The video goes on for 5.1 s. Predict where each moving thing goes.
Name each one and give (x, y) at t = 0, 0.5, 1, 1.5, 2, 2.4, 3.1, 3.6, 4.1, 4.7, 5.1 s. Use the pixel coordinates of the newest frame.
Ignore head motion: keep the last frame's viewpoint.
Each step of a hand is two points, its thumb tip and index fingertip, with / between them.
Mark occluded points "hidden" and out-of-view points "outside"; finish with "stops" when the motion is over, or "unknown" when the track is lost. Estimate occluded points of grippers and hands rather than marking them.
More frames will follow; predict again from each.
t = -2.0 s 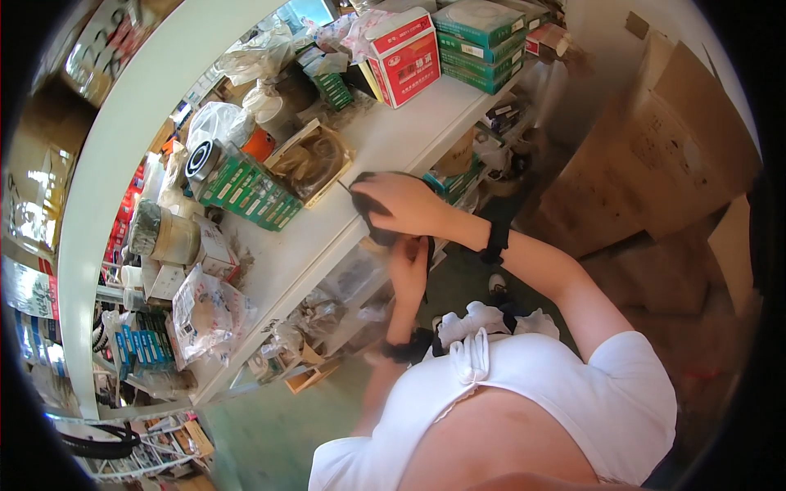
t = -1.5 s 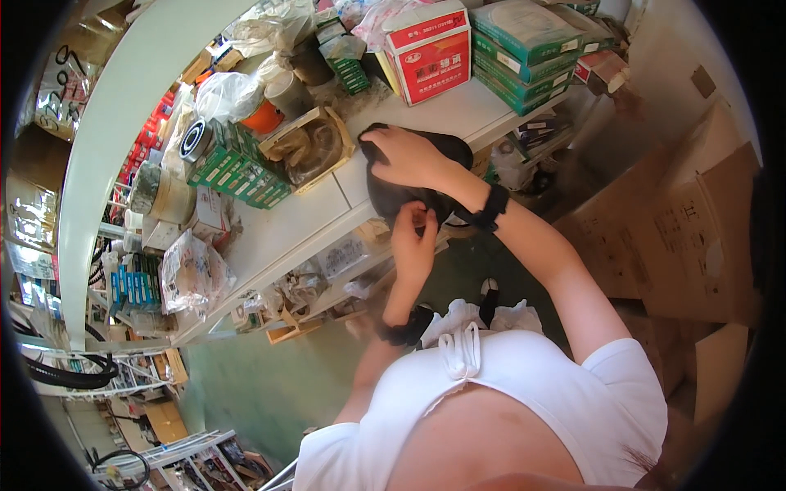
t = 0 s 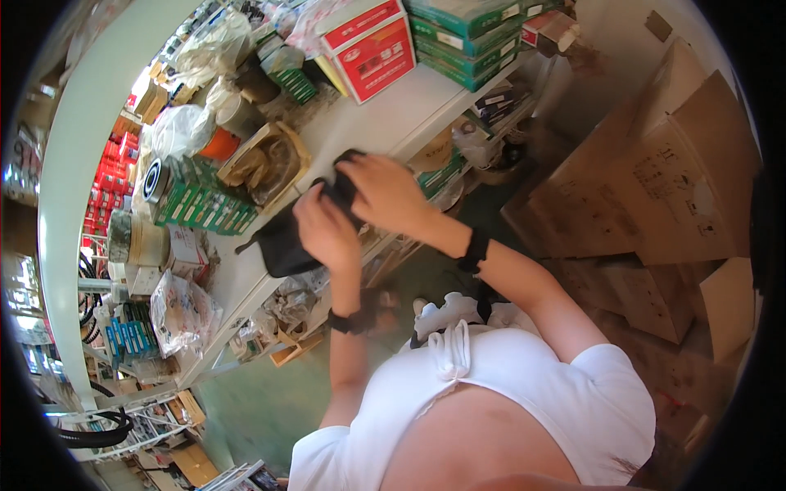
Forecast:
black cleaning cloth: (309, 221) (408, 151) (398, 145) (397, 144) (385, 168) (379, 162) (393, 147) (400, 166) (305, 331) (264, 408) (265, 440)
left hand: (325, 200)/(318, 188) (401, 132)/(377, 107) (403, 145)/(384, 113) (406, 142)/(381, 112) (387, 164)/(351, 138) (405, 208)/(373, 185) (386, 369)/(367, 362) (385, 415)/(367, 414) (401, 442)/(384, 445) (369, 459)/(353, 461) (338, 478)/(320, 480)
right hand: (358, 195)/(347, 165) (393, 102)/(394, 85) (408, 121)/(418, 96) (404, 114)/(410, 90) (366, 132)/(365, 107) (369, 134)/(371, 110) (393, 100)/(398, 81) (397, 128)/(394, 107) (265, 302)/(262, 272) (246, 397)/(243, 396) (249, 435)/(248, 434)

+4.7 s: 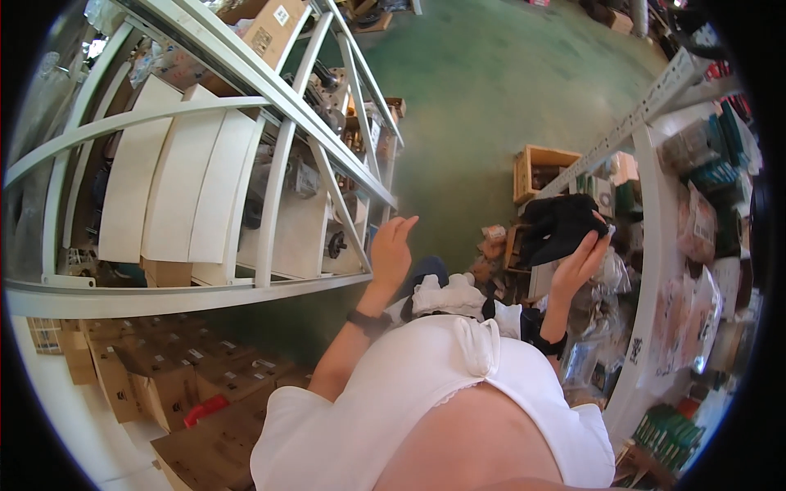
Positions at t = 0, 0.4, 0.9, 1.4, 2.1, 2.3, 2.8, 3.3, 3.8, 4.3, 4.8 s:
black cleaning cloth: (562, 227) (521, 162) (399, 76) (314, 70) (303, 82) (306, 79) (330, 41) (320, 75) (317, 60) (320, 88) (344, 74)
left hand: (400, 238)/(412, 220) (399, 180)/(412, 158) (366, 135)/(358, 120) (351, 113)/(335, 109) (316, 87)/(297, 87) (318, 74)/(306, 75) (332, 39)/(330, 38) (331, 91)/(320, 75) (329, 62)/(321, 45) (341, 95)/(329, 80) (370, 92)/(361, 86)
right hand: (593, 236)/(592, 219) (546, 156)/(541, 145) (420, 72)/(410, 58) (324, 64)/(310, 63) (331, 78)/(310, 67) (331, 70)/(314, 60) (355, 37)/(344, 26) (346, 56)/(329, 37) (325, 40)/(321, 28) (332, 67)/(313, 61) (331, 78)/(308, 73)

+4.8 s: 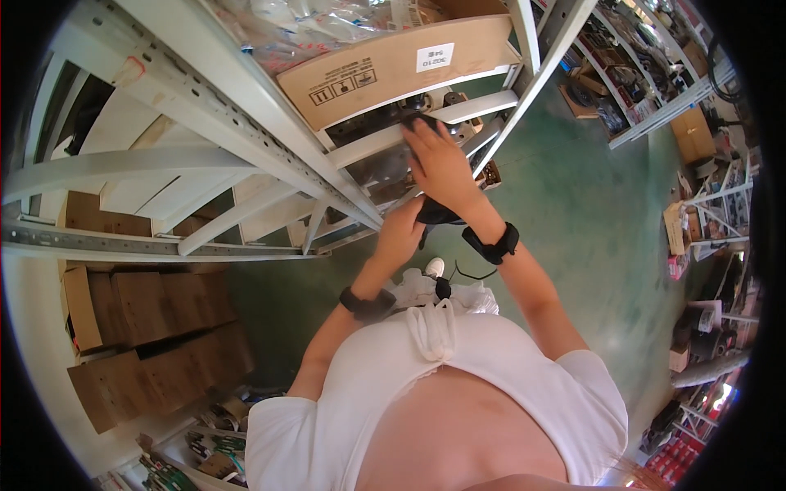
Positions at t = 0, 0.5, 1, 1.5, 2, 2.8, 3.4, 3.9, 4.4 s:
black cleaning cloth: (430, 172) (381, 197) (349, 202) (322, 200) (325, 176) (321, 175) (303, 187) (205, 191) (83, 200)
left hand: (422, 217)/(426, 200) (374, 246)/(374, 225) (294, 249)/(284, 214) (307, 222)/(277, 201) (338, 194)/(303, 175) (317, 195)/(301, 171) (282, 193)/(266, 153) (186, 195)/(177, 150) (44, 199)/(29, 178)
right hand: (415, 160)/(404, 130) (384, 176)/(364, 153) (408, 184)/(385, 145) (341, 191)/(332, 155) (333, 185)/(328, 146) (339, 184)/(341, 147) (314, 213)/(305, 178) (218, 229)/(200, 176) (75, 234)/(42, 192)

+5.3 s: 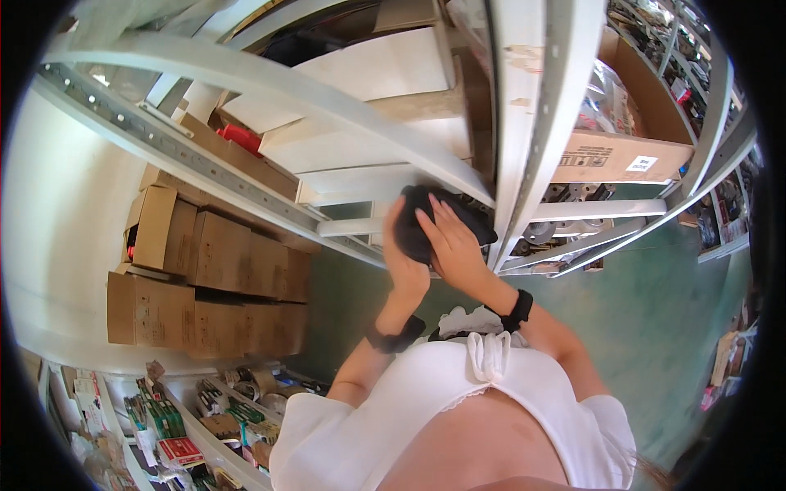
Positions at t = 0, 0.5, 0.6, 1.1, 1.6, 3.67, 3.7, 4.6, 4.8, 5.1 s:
black cleaning cloth: (432, 225) (351, 186) (357, 196) (355, 187) (397, 177) (396, 167) (396, 166) (363, 177) (341, 179) (346, 174)
left hand: (417, 231)/(399, 203) (355, 185)/(304, 176) (356, 194)/(315, 185) (358, 189)/(319, 172) (430, 200)/(407, 154) (425, 122)/(453, 88) (424, 123)/(451, 86) (315, 148)/(322, 122) (285, 150)/(286, 130) (284, 157)/(272, 143)
right hand: (428, 244)/(419, 214) (362, 190)/(336, 161) (360, 205)/(333, 180) (365, 198)/(342, 171) (414, 197)/(413, 156) (422, 227)/(434, 183) (427, 227)/(438, 182) (418, 226)/(426, 182) (395, 218)/(391, 177) (405, 216)/(405, 174)

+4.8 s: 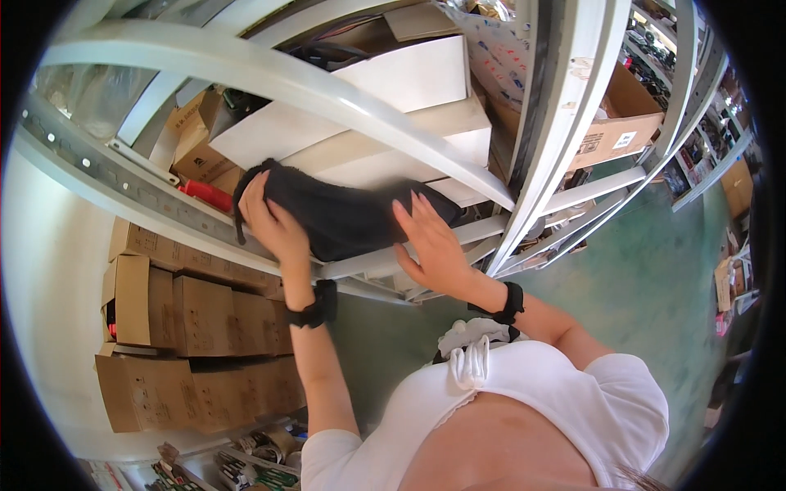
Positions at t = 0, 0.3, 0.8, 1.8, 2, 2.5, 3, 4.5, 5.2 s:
black cleaning cloth: (344, 215) (347, 209) (350, 199) (432, 215) (453, 224) (420, 233) (338, 250) (451, 221) (363, 254)
left hand: (275, 192)/(272, 169) (277, 200)/(258, 186) (303, 204)/(241, 194) (441, 232)/(424, 205) (466, 256)/(458, 226) (415, 265)/(391, 240) (357, 282)/(322, 278) (442, 257)/(447, 232) (350, 288)/(337, 277)
right hand: (405, 246)/(399, 203) (412, 241)/(409, 198) (413, 219)/(409, 172) (442, 241)/(438, 206) (477, 262)/(470, 232) (424, 248)/(415, 214) (335, 259)/(318, 234) (475, 215)/(470, 192) (370, 255)/(350, 224)

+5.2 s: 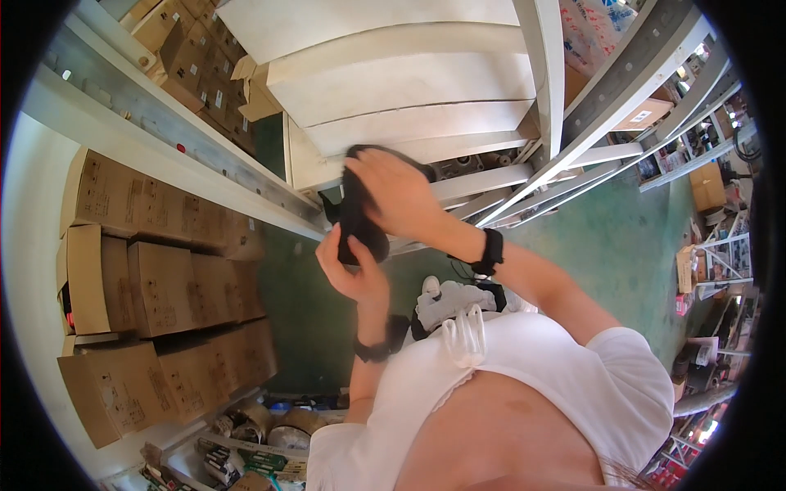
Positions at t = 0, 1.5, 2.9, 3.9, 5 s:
black cleaning cloth: (366, 199) (348, 197) (365, 248) (370, 204) (481, 213)
left hand: (350, 240)/(335, 226) (338, 244)/(332, 228) (335, 325)/(326, 300) (394, 205)/(370, 175) (474, 220)/(460, 208)
right hand: (370, 201)/(353, 162) (346, 188)/(324, 166) (362, 282)/(339, 247) (394, 233)/(396, 201) (521, 227)/(507, 203)

